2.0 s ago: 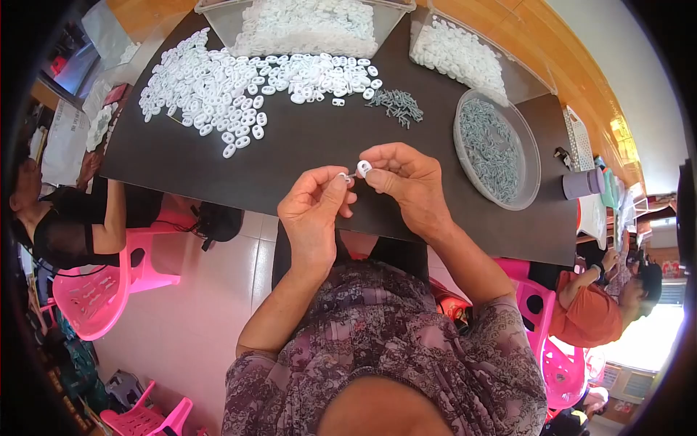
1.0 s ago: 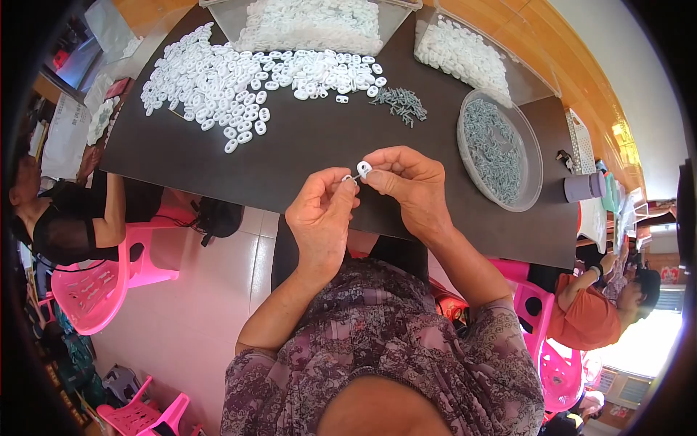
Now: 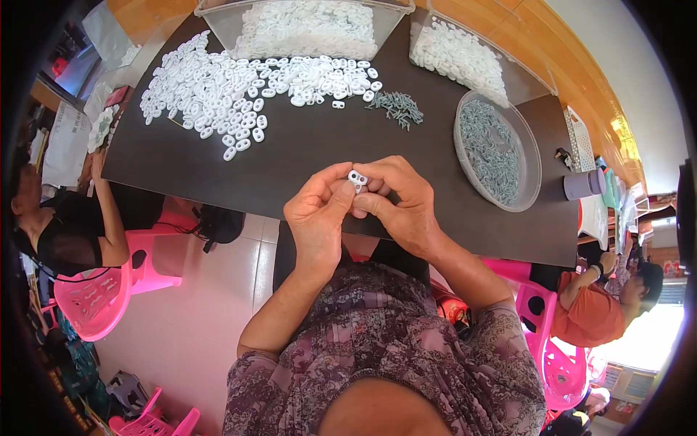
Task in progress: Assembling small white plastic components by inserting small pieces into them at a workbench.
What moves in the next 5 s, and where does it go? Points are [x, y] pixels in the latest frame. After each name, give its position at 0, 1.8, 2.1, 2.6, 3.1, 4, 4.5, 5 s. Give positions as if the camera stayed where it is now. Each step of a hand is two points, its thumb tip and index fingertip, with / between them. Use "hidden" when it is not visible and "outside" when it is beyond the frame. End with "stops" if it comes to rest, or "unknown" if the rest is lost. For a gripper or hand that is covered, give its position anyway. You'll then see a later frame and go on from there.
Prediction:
left hand: [350, 183]/[349, 164] [344, 189]/[351, 178] [342, 193]/[349, 181] [343, 191]/[350, 182] [342, 190]/[351, 192] [330, 113]/[333, 111] [335, 117]/[334, 112] [338, 162]/[336, 157]
right hand: [363, 195]/[359, 174] [364, 201]/[363, 177] [357, 200]/[362, 175] [355, 198]/[361, 174] [359, 196]/[364, 179] [483, 31]/[482, 29] [396, 103]/[393, 97] [378, 104]/[377, 100]

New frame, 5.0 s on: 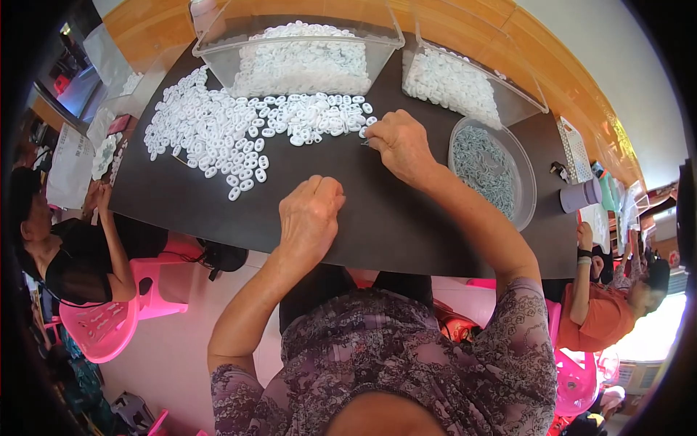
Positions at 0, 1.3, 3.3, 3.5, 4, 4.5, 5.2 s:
white two-hole plastic base: hidden [334, 210] [326, 209] [327, 212] [327, 212] [325, 212] [320, 211]
white oval plastic cap: hidden hidden hidden hidden hidden [341, 133] [352, 195]
left hand: [337, 200]/[335, 195] [335, 208]/[338, 204] [329, 209]/[332, 205] stops
right hand: [373, 139]/[372, 136] [356, 207]/[356, 197] [358, 131]/[351, 123] [352, 129]/[342, 122] [344, 136]/[340, 128] [345, 143]/[343, 135] [358, 198]/[351, 188]

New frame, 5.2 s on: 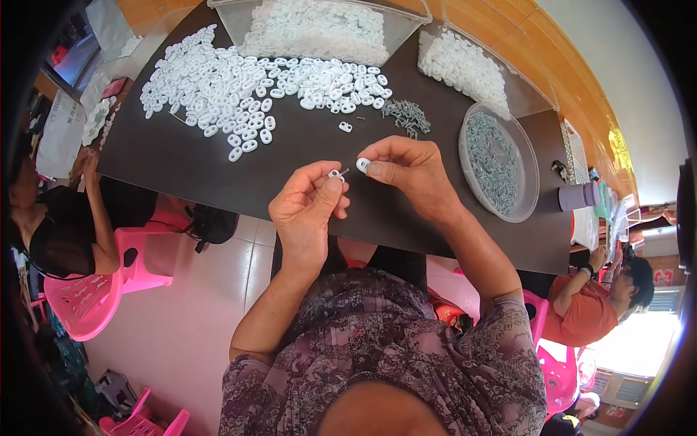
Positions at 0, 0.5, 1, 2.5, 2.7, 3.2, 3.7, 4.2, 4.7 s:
white two-hole plastic base: [335, 175] [343, 186] stops
small grey pin: [344, 171] [351, 181] [349, 184] [351, 183] [351, 183] [348, 183] hidden hidden hidden
white oval plastic cap: [364, 165] [359, 172] [354, 174] [355, 172] [354, 173] [351, 174] [348, 181] stops
left hand: [335, 178]/[337, 165] [346, 189]/[345, 178] [345, 191]/[345, 181] [347, 193]/[348, 181] [348, 192]/[347, 182] [345, 194]/[347, 181] [346, 191]/[342, 173] stops
right hand: [371, 169]/[364, 157] [367, 174]/[359, 163] [362, 178]/[355, 167] [364, 176]/[356, 165] [364, 178]/[355, 167] [360, 178]/[353, 168] [359, 183]/[351, 175] [358, 186]/[350, 177] [360, 188]/[353, 171]

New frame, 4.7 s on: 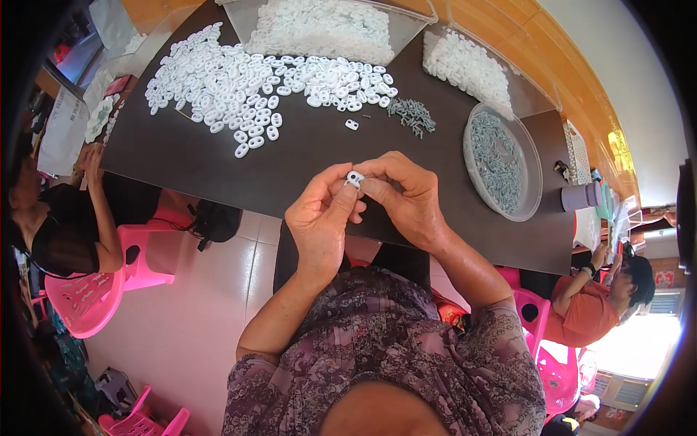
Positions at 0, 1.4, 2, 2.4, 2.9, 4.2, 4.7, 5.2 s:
white two-hole plastic base: [352, 183] [360, 185] [358, 190] [357, 195] [356, 202] hidden hidden hidden
white oval plastic cap: [355, 178] [361, 179] [358, 184] [357, 188] [356, 195] hidden hidden hidden
white two-hole plastic base: [352, 124] [352, 124] [352, 124] [352, 124] [352, 124] hidden hidden [352, 166]
left hand: [352, 186]/[350, 165] [350, 186]/[352, 165] [345, 191]/[350, 179] [343, 192]/[350, 180] [341, 201]/[346, 185] [343, 127]/[350, 122] [353, 142]/[356, 135] [352, 167]/[348, 163]
right hand: [366, 185]/[359, 168] [365, 192]/[368, 168] [357, 197]/[366, 174] [354, 202]/[364, 177] [351, 206]/[363, 183] [494, 42]/[497, 36] [475, 51]/[474, 43] [371, 120]/[371, 118]

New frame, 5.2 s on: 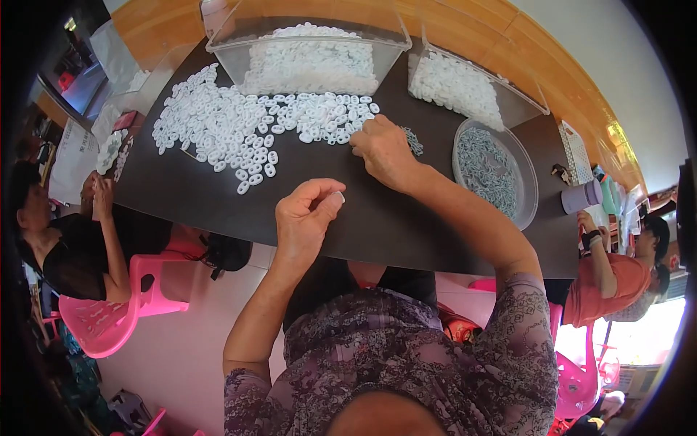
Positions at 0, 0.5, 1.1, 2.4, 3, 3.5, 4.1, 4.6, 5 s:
white two-hole plastic base: [341, 196] [331, 197] [336, 208] [331, 218] [331, 220] [328, 209] [317, 194] [317, 194] [325, 198]
small grey pin: [353, 159] [351, 171] [348, 211] [343, 219] [342, 219] [339, 210] [330, 196] [329, 196] [337, 197]
white oval plastic cap: hidden hidden hidden hidden hidden hidden hidden [353, 132] [354, 174]
left hand: [342, 196]/[340, 193] [330, 195]/[334, 193] [338, 206]/[340, 204] [337, 217]/[339, 212] [339, 219]/[340, 216] [334, 209]/[335, 208] [321, 195]/[323, 192] [320, 194]/[322, 190] [328, 199]/[329, 188]
right hand: [361, 149]/[361, 147] [360, 170]/[362, 166] [358, 212]/[357, 203] [350, 219]/[352, 209] [348, 220]/[349, 209] [340, 211]/[342, 203] [353, 142]/[354, 139] [363, 138]/[364, 136] [361, 171]/[355, 168]

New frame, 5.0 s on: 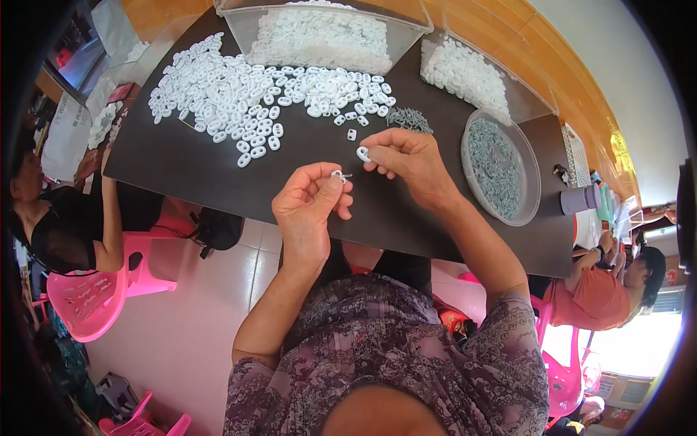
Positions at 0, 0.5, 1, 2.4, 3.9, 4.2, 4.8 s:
white two-hole plastic base: [338, 174] [342, 185] [345, 192] [352, 194] [362, 204] [361, 205] [357, 211]
white oval plastic cap: [364, 154] [360, 176] [360, 180] [355, 188] [361, 197] [360, 200] [358, 205]
left hand: [337, 177]/[338, 166] [340, 185]/[340, 177] [344, 194]/[346, 182] [350, 193]/[350, 175] [350, 201]/[353, 188] [348, 206]/[354, 193] [348, 210]/[349, 193]
right hand: [372, 151]/[365, 147] [370, 175]/[364, 169] [371, 180]/[364, 174] [369, 192]/[363, 184] [362, 215]/[365, 188] [361, 214]/[365, 190] [359, 220]/[363, 193]

